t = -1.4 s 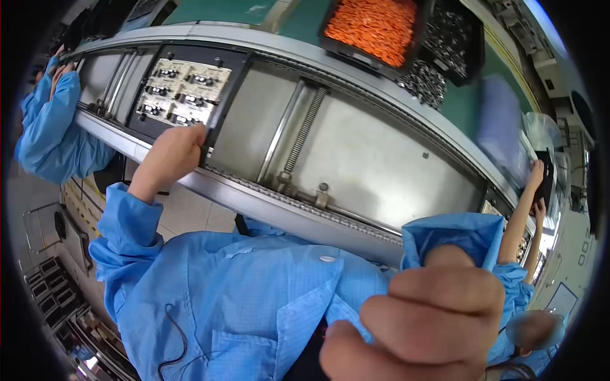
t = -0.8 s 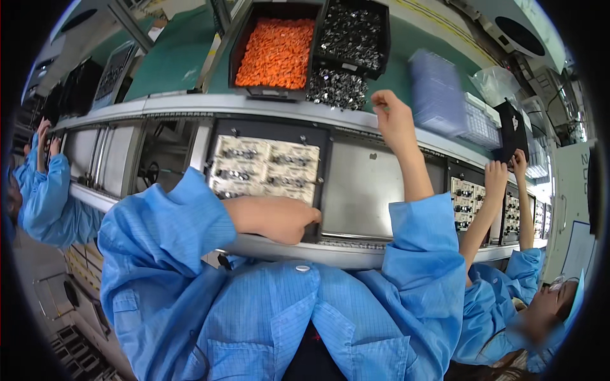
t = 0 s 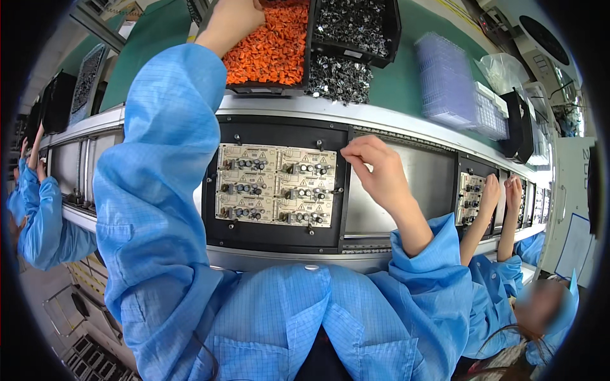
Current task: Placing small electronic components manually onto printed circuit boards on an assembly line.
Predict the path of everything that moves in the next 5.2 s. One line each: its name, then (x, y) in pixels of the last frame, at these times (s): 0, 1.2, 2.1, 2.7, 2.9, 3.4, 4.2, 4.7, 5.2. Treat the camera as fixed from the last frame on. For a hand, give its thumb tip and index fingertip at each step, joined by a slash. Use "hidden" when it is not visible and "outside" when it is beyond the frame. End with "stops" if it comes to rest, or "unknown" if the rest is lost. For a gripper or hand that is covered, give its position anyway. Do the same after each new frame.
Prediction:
small metal terminal clip: hidden hidden hidden hidden hidden (381, 85) (414, 125) (394, 159) (406, 155)
left hand: (254, 12)/(254, 10) (291, 158)/(292, 152) (305, 155)/(304, 150) (307, 154)/(307, 150) (307, 155)/(306, 151) (314, 153)/(317, 148) (327, 143)/(329, 139) (322, 143)/(327, 136) (334, 136)/(341, 132)
right hand: (351, 158)/(347, 146) (381, 116)/(381, 103) (400, 102)/(398, 96) (395, 106)/(391, 99) (394, 97)/(391, 87) (388, 89)/(386, 82) (426, 129)/(421, 121) (398, 161)/(393, 153) (409, 157)/(405, 148)

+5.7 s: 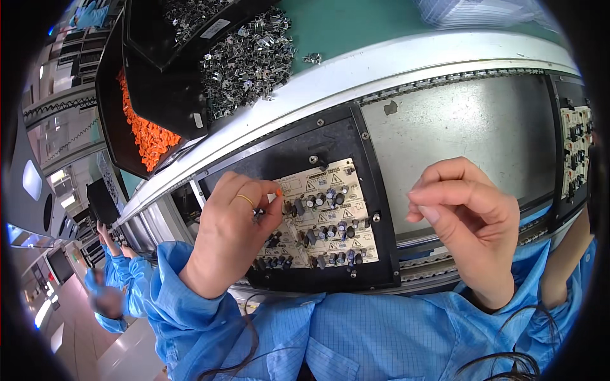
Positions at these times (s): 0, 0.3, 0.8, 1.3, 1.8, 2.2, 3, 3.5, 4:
small orange capacitor: (279, 192) (282, 194) (288, 192) (278, 207) stops
small metal terminal clip: hidden hidden hidden (384, 207) (311, 263) (292, 247) hidden hidden hidden
left hand: (275, 202)/(274, 192) (277, 202)/(278, 193) (282, 201)/(282, 193) (192, 202)/(181, 186) (133, 119)/(134, 117) (123, 140)/(124, 134) (227, 278)/(229, 270) (259, 282)/(258, 275) (262, 284)/(257, 276)
right hand: (423, 209)/(413, 196) (428, 212)/(419, 200) (423, 210)/(413, 196) (390, 205)/(379, 191) (315, 255)/(302, 239) (314, 255)/(286, 248) (336, 100)/(315, 77) (347, 86)/(326, 68) (288, 127)/(269, 116)

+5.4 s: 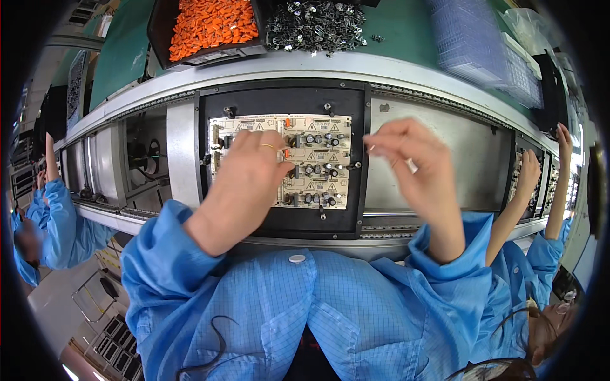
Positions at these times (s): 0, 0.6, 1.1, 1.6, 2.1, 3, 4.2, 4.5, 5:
black pallet with circuit board panel: (280, 161) (280, 161) (280, 161) (280, 161) (280, 161) (280, 161) (292, 168) (321, 161) (321, 161)
small metal terminal clip: (369, 149) (342, 179) (345, 177) (348, 177) hidden hidden hidden hidden hidden
left hand: (281, 163)/(282, 146) outside/(202, 6) outside outside (202, 6)/outside (307, 190)/(305, 187) outside outside (230, 143)/(232, 138)
right hand: (382, 151)/(372, 138) (352, 189)/(347, 176) (353, 186)/(350, 174) (355, 186)/(353, 177) (382, 61)/(379, 42) (397, 52)/(389, 42) (307, 126)/(290, 107) (372, 44)/(366, 29) (364, 35)/(354, 21)

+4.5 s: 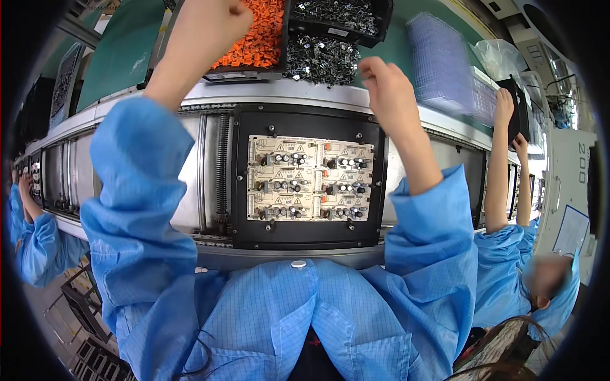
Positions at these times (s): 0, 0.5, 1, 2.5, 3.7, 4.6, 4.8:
small orange capacitor: hidden (253, 150) (260, 135) hidden (300, 138) stops
small metal terminal clip: hidden (352, 63) (373, 106) (362, 162) hidden hidden hidden
left hand: (239, 20)/(230, 19) (247, 155)/(248, 151) (265, 137)/(265, 127) (286, 142)/(282, 139) (234, 5)/(230, 7) (295, 174)/(296, 162) (299, 173)/(302, 165)
right hand: (368, 80)/(365, 68) (361, 72)/(354, 59) (379, 113)/(373, 103) (374, 173)/(366, 163) (367, 118)/(363, 100) (366, 61)/(363, 51) (379, 57)/(377, 51)

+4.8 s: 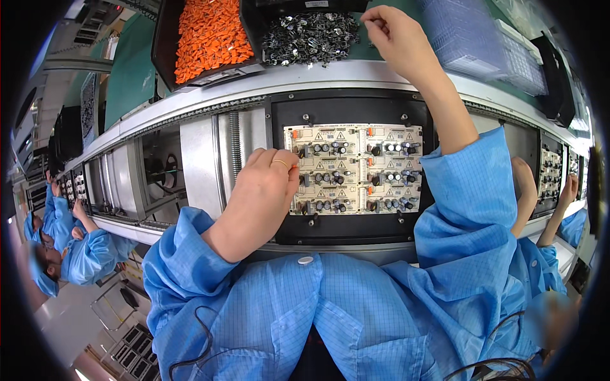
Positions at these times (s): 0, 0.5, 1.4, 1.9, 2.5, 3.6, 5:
black pallet with circuit board panel: (357, 170) (357, 170) (357, 170) (357, 170) (364, 162) (377, 160) (378, 161)
small orange capacitor: (296, 167) hidden hidden (312, 156) (319, 154) stops
left hand: (293, 172)/(294, 164) (297, 169)/(298, 163) (301, 167)/(301, 162) (308, 163)/(307, 158) (213, 28)/(205, 25) (308, 185)/(311, 174) (320, 185)/(321, 179)
right hand: (370, 26)/(368, 19) (406, 48)/(397, 37) (381, 184)/(371, 175) (390, 183)/(380, 171) (371, 182)/(363, 166) (411, 184)/(418, 162) (419, 214)/(429, 202)

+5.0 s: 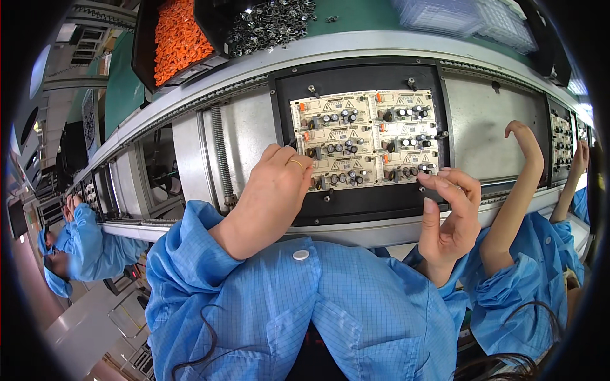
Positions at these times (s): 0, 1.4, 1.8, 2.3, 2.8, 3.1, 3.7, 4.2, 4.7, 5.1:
black pallet with circuit board panel: (372, 139) (499, 229) (502, 128) stops
black pallet with circuit board panel: hidden (90, 231) (90, 231) (87, 260) (90, 210) (98, 208) (185, 191) (244, 173) stops
small metal terminal clip: hidden hidden hidden hidden hidden hidden (348, 5) (315, 72) (280, 118) (282, 112)
left hand: (309, 172)/(310, 165) (422, 243)/(441, 231) (109, 235)/(100, 241) (119, 261)/(116, 265) (124, 233)/(116, 229) (132, 235)/(130, 234) (244, 244)/(255, 233) outside outside (170, 24)/(173, 19)
right hand: (423, 195)/(433, 181) (413, 301)/(412, 291) (421, 228)/(428, 213) (305, 82)/(319, 81) (361, 11)/outside (353, 9)/outside (365, 8)/outside (324, 64)/(316, 55) (296, 126)/(278, 110) (304, 120)/(286, 106)

